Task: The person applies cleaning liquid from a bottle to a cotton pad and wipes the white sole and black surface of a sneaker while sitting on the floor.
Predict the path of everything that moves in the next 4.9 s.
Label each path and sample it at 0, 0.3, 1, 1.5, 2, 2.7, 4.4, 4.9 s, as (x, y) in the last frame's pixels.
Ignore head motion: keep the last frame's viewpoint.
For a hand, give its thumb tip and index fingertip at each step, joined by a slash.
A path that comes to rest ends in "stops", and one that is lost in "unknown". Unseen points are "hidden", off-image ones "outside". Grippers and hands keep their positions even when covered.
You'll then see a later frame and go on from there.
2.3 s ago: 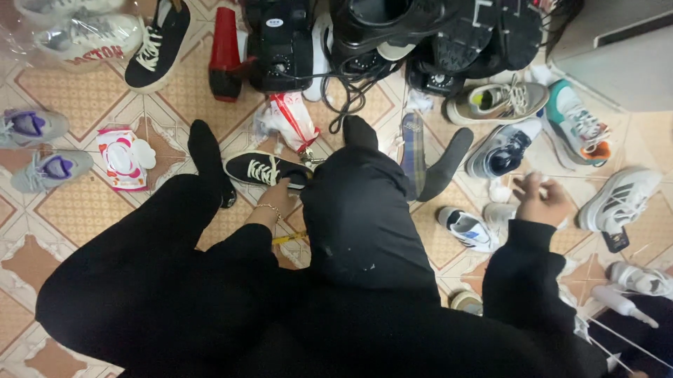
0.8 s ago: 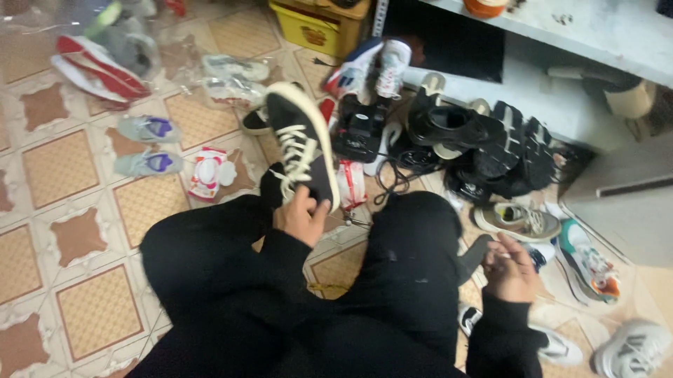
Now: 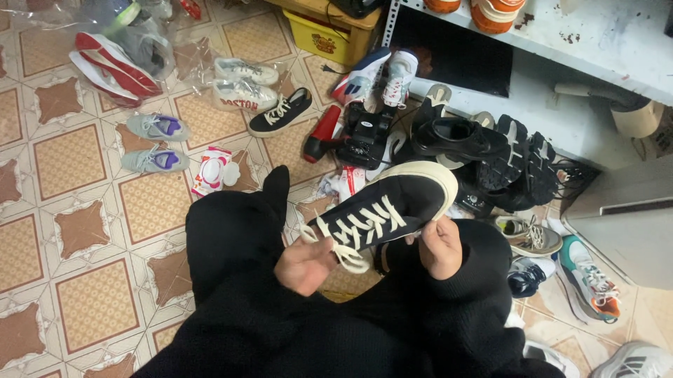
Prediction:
black sneaker with cream sole and laces: (381, 212) (385, 215) (368, 205) (348, 207) (349, 217) (320, 213) (351, 241) (351, 241)
black sneaker with cream sole and laces: (280, 112) (280, 112) (280, 112) (280, 112) (280, 112) (280, 112) (276, 119) (301, 143)
left hand: (333, 245)/(338, 229) (354, 246)/(376, 223) (353, 224)/(353, 190) (371, 226)/(359, 204) (346, 248)/(339, 268) (314, 231)/(307, 245) (285, 125)/(284, 123) (294, 149)/(289, 151)
right hand: (430, 223)/(411, 219) (437, 217)/(416, 220) (442, 174)/(429, 155) (441, 177)/(423, 152) (420, 172)/(413, 165) (425, 172)/(395, 174) unknown

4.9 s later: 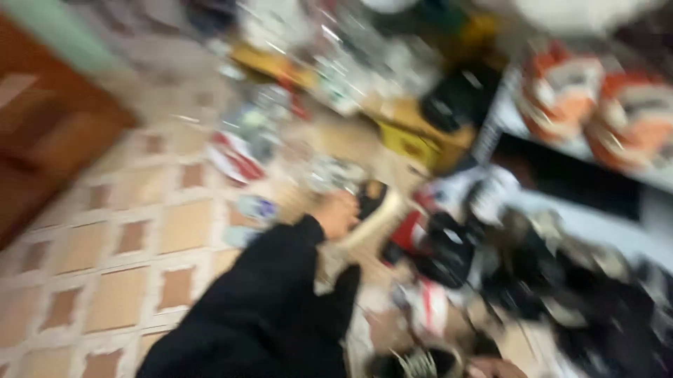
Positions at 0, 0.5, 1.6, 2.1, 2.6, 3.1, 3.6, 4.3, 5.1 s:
black sneaker with cream sole and laces: (364, 218) outside outside outside outside outside outside outside outside
left hand: (356, 221)/(350, 221) outside outside outside outside outside outside outside outside

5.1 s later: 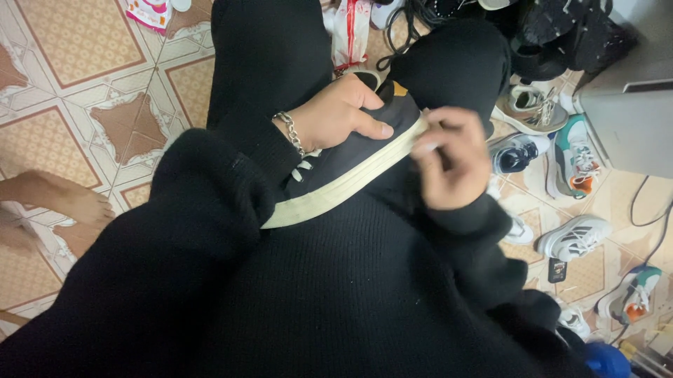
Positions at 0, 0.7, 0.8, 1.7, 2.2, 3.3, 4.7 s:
small white cotton pad: (427, 146) (422, 147) (424, 146) (423, 150) (423, 147) (382, 167) (436, 129)
left hand: (393, 135)/(353, 123) (396, 128)/(350, 108) (396, 130)/(354, 113) (398, 130)/(351, 107) (398, 129)/(350, 108) (386, 123)/(383, 128) (394, 125)/(393, 125)
right hand: (422, 140)/(415, 150) (420, 140)/(414, 146) (423, 137)/(417, 144) (423, 143)/(419, 147) (423, 139)/(416, 144) (370, 164)/(373, 167) (423, 125)/(437, 125)

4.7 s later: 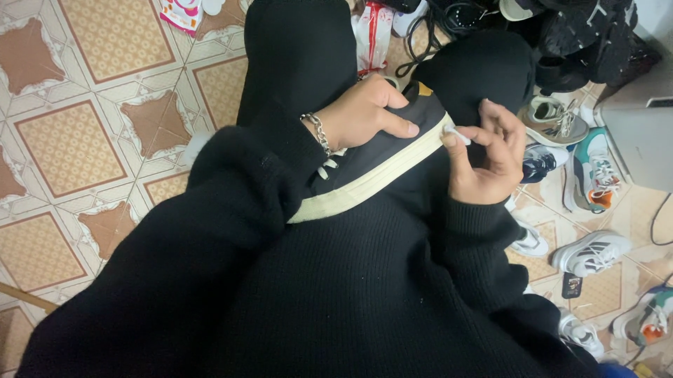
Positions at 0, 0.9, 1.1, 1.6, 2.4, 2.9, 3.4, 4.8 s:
black sneaker with cream sole and laces: (373, 155) (370, 157) (370, 158) (371, 157) (376, 157) (371, 158) (364, 157) (392, 172)
small white cotton pad: (456, 134) (370, 194) (399, 169) (390, 173) (365, 198) (407, 174) (412, 160) (411, 206)
left hand: (414, 129)/(413, 129) (394, 122)/(373, 112) (419, 134)/(372, 109) (402, 129)/(375, 106) (401, 125)/(392, 132) (421, 129)/(375, 103) (336, 191)/(345, 137) (365, 239)/(379, 220)
right hand: (444, 130)/(458, 131) (356, 194)/(358, 197) (390, 163)/(389, 175) (384, 173)/(382, 177) (347, 198)/(355, 199) (393, 170)/(397, 173) (400, 157)/(410, 148) (393, 201)/(401, 198)

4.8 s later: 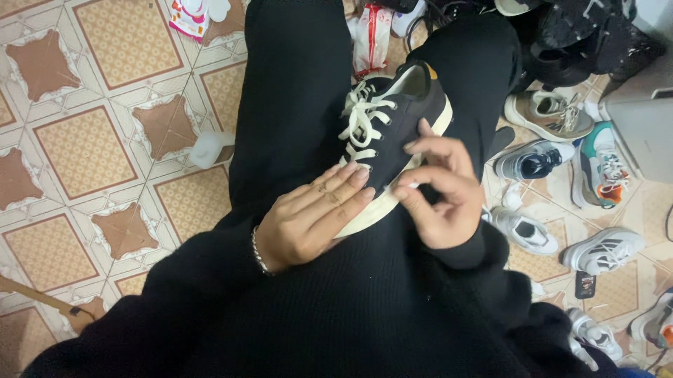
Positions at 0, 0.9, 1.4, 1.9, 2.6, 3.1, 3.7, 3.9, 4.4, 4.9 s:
black sneaker with cream sole and laces: (387, 149) (381, 143) (385, 139) (377, 138) (376, 134) (361, 128) (365, 143) (364, 130) stops
small white cotton pad: (408, 186) (455, 132) (394, 158) (383, 180) (406, 150) (457, 141) (513, 130) (418, 165) (401, 160) (408, 148)
left hand: (363, 215)/(376, 197) (353, 208)/(358, 184) (356, 196)/(363, 179) (350, 197)/(353, 173) (352, 192)/(352, 169) (332, 178)/(321, 150) (341, 199)/(324, 169) (359, 194)/(343, 162) (372, 190)/(359, 143) (362, 190)/(363, 147)
right hand: (390, 181)/(398, 178) (459, 128)/(466, 126) (399, 155)/(399, 152) (372, 177)/(377, 179) (398, 146)/(401, 150) (540, 111)/(531, 108) (521, 136)/(512, 130) (412, 165)/(417, 164) (385, 159)/(388, 159) (397, 145)/(394, 150)

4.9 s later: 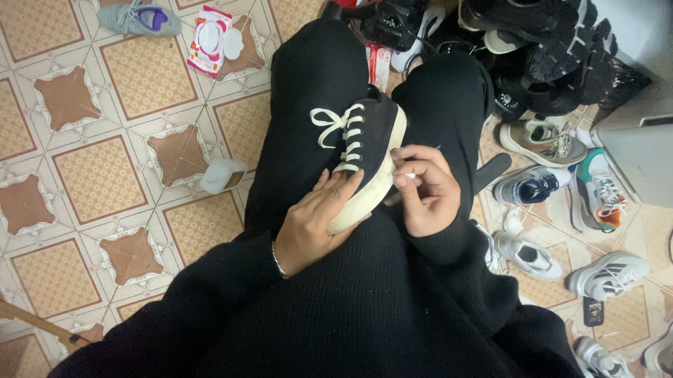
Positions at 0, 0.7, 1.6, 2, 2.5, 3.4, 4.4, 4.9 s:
small white cotton pad: (409, 175) (383, 205) (378, 214) (412, 181) (396, 200) (410, 185) (385, 215) (404, 195)
left hand: (366, 215)/(367, 174) (367, 216)/(369, 177) (373, 215)/(377, 175) (374, 219)/(380, 180) (375, 219)/(382, 183) (371, 216)/(384, 190) stops
right hand: (398, 173)/(396, 177) (370, 204)/(373, 208) (366, 213)/(370, 215) (398, 177)/(402, 181) (384, 198)/(388, 202) (398, 182)/(398, 186) (372, 214)/(373, 217) (393, 194)/(393, 199)

